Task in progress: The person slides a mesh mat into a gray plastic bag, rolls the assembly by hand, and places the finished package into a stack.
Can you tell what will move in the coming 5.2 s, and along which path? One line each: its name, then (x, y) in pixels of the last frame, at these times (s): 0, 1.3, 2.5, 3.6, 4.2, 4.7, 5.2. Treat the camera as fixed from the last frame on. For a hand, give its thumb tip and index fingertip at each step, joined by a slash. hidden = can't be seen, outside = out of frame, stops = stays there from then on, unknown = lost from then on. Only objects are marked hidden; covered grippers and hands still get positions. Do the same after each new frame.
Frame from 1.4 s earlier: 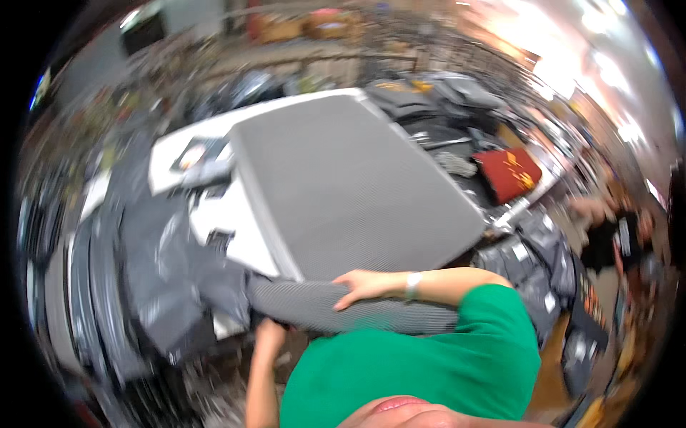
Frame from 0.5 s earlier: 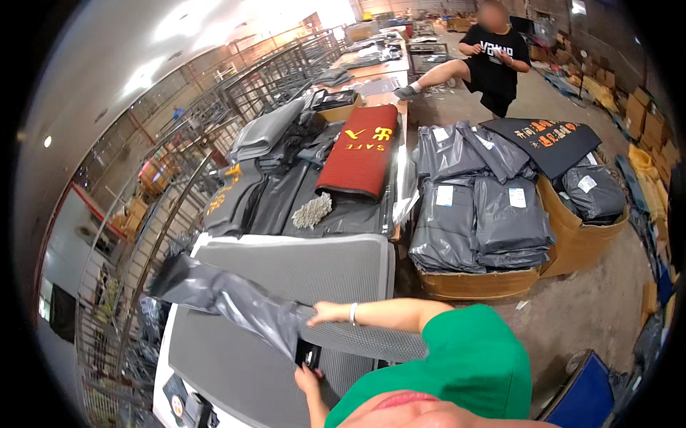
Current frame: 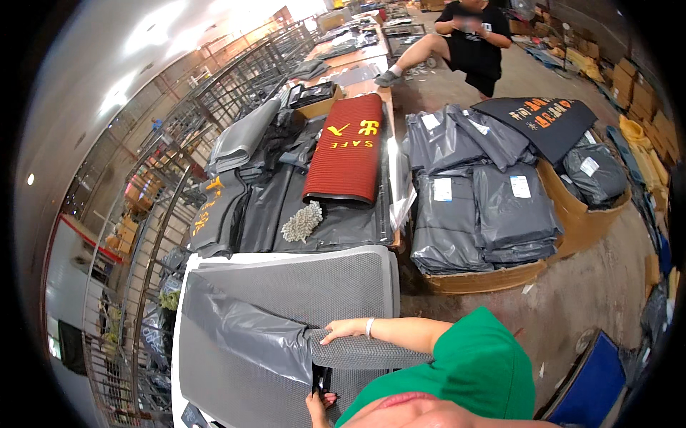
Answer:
gray mesh mat: (354, 351) (280, 371) hidden hidden hidden hidden hidden
gray plastic bag: (255, 334) (184, 313) (262, 356) (257, 347) (262, 350) (265, 348) (273, 348)
left hand: (315, 390)/(324, 392) (267, 376)/(272, 367) (319, 409)/(315, 409) (334, 389)/(329, 386) (360, 374)/(354, 375) (333, 423)/(331, 415) outside
right hand: (323, 346)/(325, 332) (225, 335)/(224, 335) (359, 389)/(360, 387) (364, 369)/(368, 372) (366, 376)/(364, 378) (370, 374)/(372, 377) (381, 346)/(379, 348)

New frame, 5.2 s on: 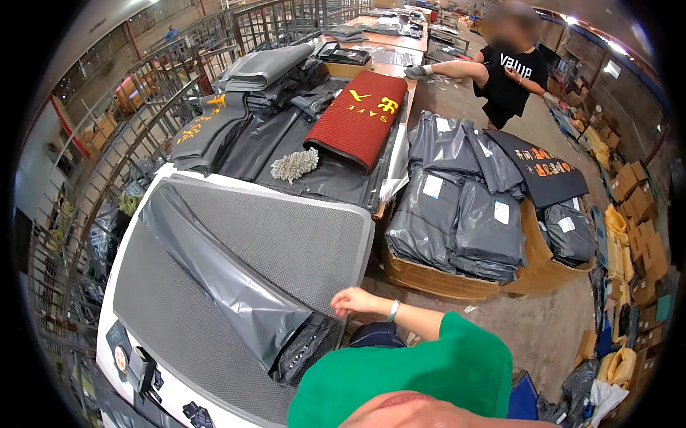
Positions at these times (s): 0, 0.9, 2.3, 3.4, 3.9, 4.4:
gray plastic bag: (225, 278) (211, 279) (276, 414) outside stops
left hand: (243, 403)/(232, 403) (255, 352)/(253, 350) outside outside (210, 410)/(199, 415) (215, 410)/(209, 412)
right hand: (335, 307)/(331, 308) (289, 296)/(295, 294) (266, 361)/(262, 372) (256, 393)/(248, 387) (322, 369)/(294, 350) (319, 377)/(289, 364)

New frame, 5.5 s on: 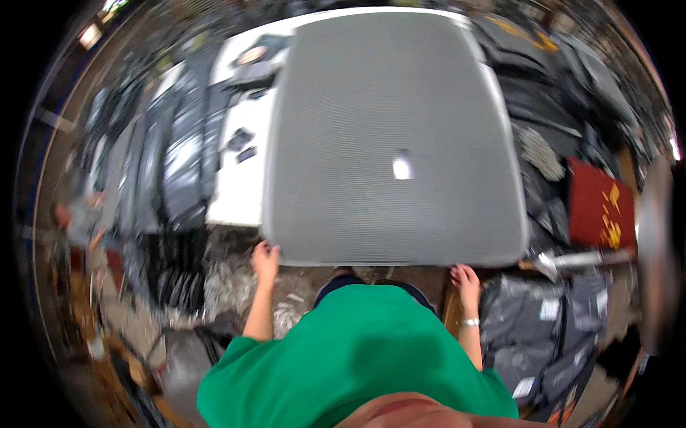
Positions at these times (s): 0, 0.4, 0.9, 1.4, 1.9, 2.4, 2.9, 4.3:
gray mesh mat: (391, 139) (404, 134) (375, 123) (375, 123) (375, 123) (389, 138) (388, 142) (377, 156)
gray shaggy duster mitt: (541, 154) (541, 154) (530, 147) (274, 113) (366, 132) (556, 174) stops
left hand: (276, 249)/(264, 243) (297, 196)/(287, 180) (305, 211)/(290, 192) (313, 205)/(298, 186) (309, 206)/(294, 192) (266, 229)/(248, 223) (270, 247)/(274, 248) (327, 234)/(317, 219)
right hand: (461, 268)/(456, 265) (514, 184)/(517, 182) (527, 159)/(537, 150) (269, 122)/(272, 124) (370, 137)/(371, 133) (507, 243)/(505, 246) (470, 255)/(464, 252) (424, 216)/(425, 201)

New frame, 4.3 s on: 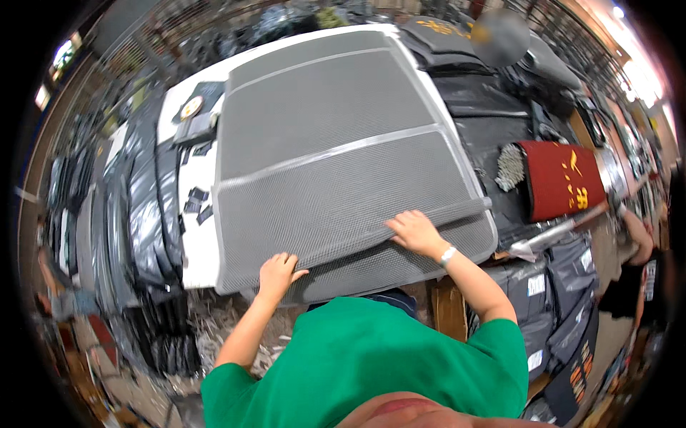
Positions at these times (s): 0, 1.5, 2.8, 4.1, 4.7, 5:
gray mesh mat: (338, 187) (365, 162) (370, 205) (364, 195) (350, 194) (345, 196)
left hand: (305, 274)/(293, 261) (314, 192)/(310, 176) (322, 233)/(327, 209) (336, 169)/(329, 165) (336, 176)/(332, 164) (330, 177)/(323, 173)
right hand: (393, 239)/(392, 225) (350, 166)/(356, 156) (364, 253)/(366, 240) (354, 175)/(367, 172) (354, 179)/(364, 178) (349, 183)/(361, 175)

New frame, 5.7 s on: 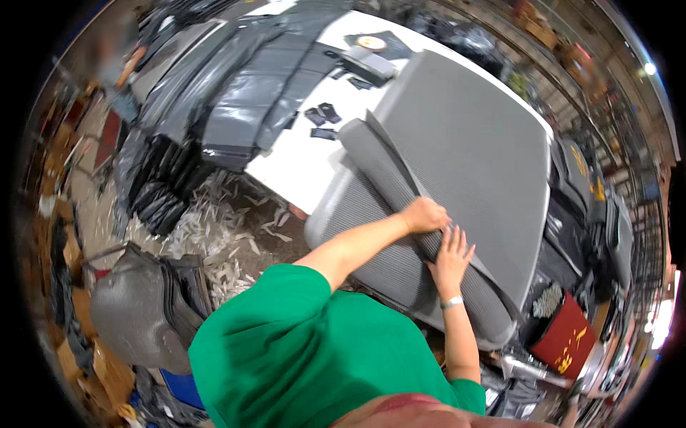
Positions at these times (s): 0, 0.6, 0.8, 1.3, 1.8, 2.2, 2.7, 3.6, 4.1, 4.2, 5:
gray mesh mat: (431, 223) (415, 239) (412, 263) (437, 300) (440, 331) (399, 270) (414, 279) (401, 267) (413, 279) (412, 271) (443, 239)
gray plastic bag: (252, 91) (252, 91) (263, 78) (400, 34) (442, 127) (448, 123) (437, 138) (420, 117) (442, 157) (440, 154) (496, 113)
left hand: (446, 223)/(440, 220) (228, 157)/(232, 137) (228, 142)/(230, 139) outside (438, 188)/(450, 190) (463, 169)/(471, 171) (433, 219)/(447, 218) (413, 177)/(421, 149) (398, 243)/(404, 220) (397, 242)/(408, 222) (422, 216)/(420, 221)
right hand: (430, 262)/(449, 230) (401, 298)/(427, 280) (384, 317)/(410, 307) (398, 340)/(423, 335) (383, 381)/(408, 375) (383, 377)/(407, 355) (396, 358)/(417, 338) (396, 346)/(412, 325) (402, 346)/(415, 327) (404, 340)/(414, 322) (475, 225)/(478, 214)

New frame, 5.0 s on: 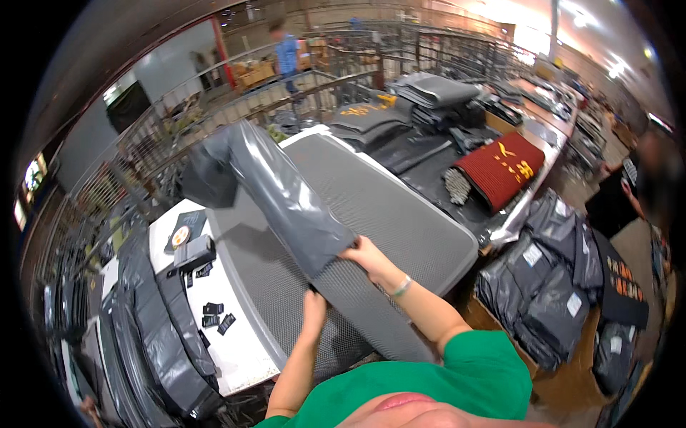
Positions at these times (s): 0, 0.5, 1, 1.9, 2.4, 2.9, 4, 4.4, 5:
gray mesh mat: (343, 280) (346, 311) (367, 358) hidden hidden hidden hidden hidden hidden
gray plastic bag: (268, 187) (293, 227) (309, 262) (298, 264) (296, 270) (295, 268) (297, 292) (296, 292) (297, 286)
left hand: (320, 287)/(326, 290) (316, 316)/(315, 318) (330, 367)/(334, 363) (346, 346)/(343, 341) (363, 340)/(356, 336) (368, 356)/(364, 354) (325, 386)/(322, 387) (357, 355)/(352, 346) (360, 349)/(357, 346)
right hand: (336, 253)/(333, 244) (354, 282)/(358, 276) (381, 327)/(380, 324) (377, 337)/(379, 341) (374, 344)/(372, 345) (377, 343)/(380, 345) (380, 350)/(373, 351) (365, 352)/(367, 345) (379, 349)/(376, 350)

